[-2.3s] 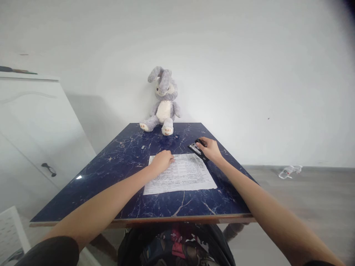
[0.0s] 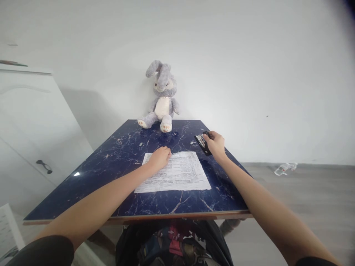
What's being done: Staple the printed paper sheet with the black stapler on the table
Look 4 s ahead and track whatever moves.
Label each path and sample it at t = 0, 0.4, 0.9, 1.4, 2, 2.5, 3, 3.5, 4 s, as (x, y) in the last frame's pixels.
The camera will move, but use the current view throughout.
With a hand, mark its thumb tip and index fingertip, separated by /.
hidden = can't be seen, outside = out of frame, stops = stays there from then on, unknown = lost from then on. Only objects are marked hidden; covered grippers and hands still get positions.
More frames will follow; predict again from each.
black stapler: (204, 143) (202, 144) (201, 143) (199, 146) (198, 147) (207, 149) (204, 153) (201, 149) (191, 160)
left hand: (169, 155)/(170, 157) (170, 154)/(170, 156) (175, 157)/(176, 153) (181, 167)/(184, 155) (174, 158)/(177, 155) (169, 152)/(172, 153) (180, 163)/(182, 157) (181, 167)/(184, 160) (160, 151)/(165, 151)
right hand: (205, 134)/(204, 134) (203, 135)/(203, 135) (201, 136)/(200, 137) (198, 138)/(197, 139) (197, 139)/(197, 140) (201, 143)/(202, 144) (199, 153)/(196, 151) (196, 148)/(201, 148) (186, 159)/(189, 158)

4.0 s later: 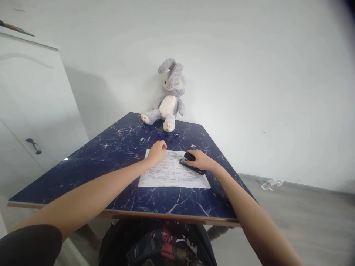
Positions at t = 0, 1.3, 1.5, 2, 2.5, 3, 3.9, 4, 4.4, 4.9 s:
black stapler: (191, 163) (201, 166) (201, 166) (191, 160) (183, 160) (184, 160) (183, 159) (182, 159) (183, 160) (185, 161)
printed paper sheet: (172, 169) (182, 169) stops
left hand: (162, 149)/(166, 149) (155, 141)/(156, 139) (145, 139)/(145, 137) (146, 142)/(151, 138) (151, 140)/(155, 139) (161, 139)/(162, 138) (175, 163)/(171, 161) (176, 162)/(172, 160) (165, 161)/(163, 158) (170, 143)/(173, 141)
right hand: (187, 161)/(190, 161) (189, 157)/(191, 157) (188, 156)/(191, 156) (189, 161)/(190, 160) (190, 155)/(183, 153) (196, 163)/(186, 153) (186, 168)/(181, 159) (186, 168)/(182, 161) (186, 168)/(184, 162) (189, 168)/(187, 162)

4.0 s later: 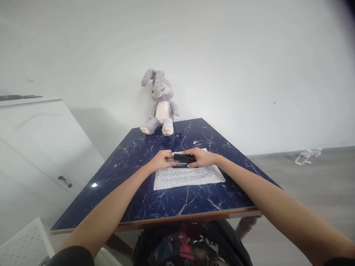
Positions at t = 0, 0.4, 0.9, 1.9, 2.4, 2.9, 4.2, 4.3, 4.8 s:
black stapler: (183, 160) (184, 160) (186, 160) (187, 159) (188, 159) (187, 158) (194, 159) (194, 158) (188, 163)
left hand: (178, 164)/(174, 163) (167, 166)/(166, 163) (167, 148)/(169, 145) (177, 164)/(178, 158) (177, 164)/(178, 159) (176, 164)/(178, 159) (174, 161)/(172, 155) (176, 163)/(175, 157) (181, 168)/(181, 159)
right hand: (189, 167)/(184, 161) (189, 167)/(186, 161) (191, 166)/(189, 161) (191, 164)/(190, 159) (191, 165)/(190, 160) (191, 164)/(190, 160) (196, 164)/(195, 159) (197, 164)/(196, 159) (188, 170)/(183, 163)

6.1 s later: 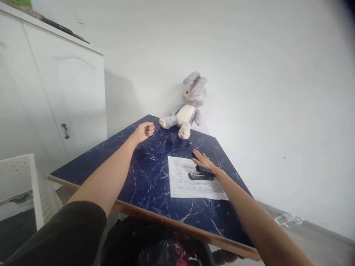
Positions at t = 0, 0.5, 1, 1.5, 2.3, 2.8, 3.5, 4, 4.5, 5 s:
black stapler: (202, 173) (202, 173) (202, 173) (202, 173) (202, 173) (191, 174) (194, 174) stops
left hand: (154, 125)/(148, 128) (102, 110)/(106, 119) (117, 111)/(118, 122) (167, 129)/(160, 133) (193, 152)/(194, 158) (199, 160)/(198, 167) (195, 154)/(196, 164) (195, 154)/(195, 166) (163, 124)/(165, 130) (182, 146)/(171, 151)
right hand: (192, 159)/(191, 151) (151, 146)/(151, 136) (180, 157)/(180, 148) (193, 162)/(192, 154) (211, 177)/(204, 171) (210, 177)/(208, 174) (213, 182)/(208, 172) (210, 181)/(207, 175) (209, 180)/(209, 177) (214, 171)/(222, 172)

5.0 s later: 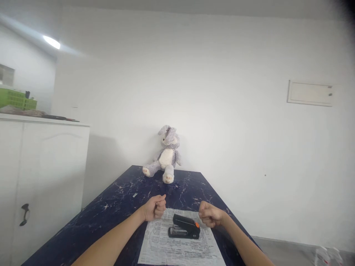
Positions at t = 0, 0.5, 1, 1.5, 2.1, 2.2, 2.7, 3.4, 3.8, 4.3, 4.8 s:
black stapler: (185, 227) (185, 227) (185, 227) (185, 228) (211, 194) (210, 196) (206, 204) (204, 211) (199, 213) (205, 213) (201, 201)
printed paper sheet: (180, 236) (180, 236) (180, 236) (180, 236) (183, 229) (184, 225) (177, 219) (173, 221) stops
left hand: (166, 196)/(156, 205) (170, 207)/(165, 214) (170, 199)/(163, 207) (174, 210)/(176, 209) (172, 207)/(173, 208) (172, 204)/(173, 205) (167, 202)/(170, 202) (186, 236)/(193, 229) (186, 237)/(192, 229) (184, 236)/(191, 230) (181, 206)/(183, 209)
right hand: (199, 216)/(210, 214) (197, 207)/(203, 216) (202, 212)/(204, 215) (188, 231)/(180, 216) (212, 195)/(210, 191) (212, 198)/(209, 193) (210, 208)/(207, 207) (196, 197)/(197, 206) (194, 204)/(193, 209) (198, 213)/(196, 210) (200, 200)/(198, 196)

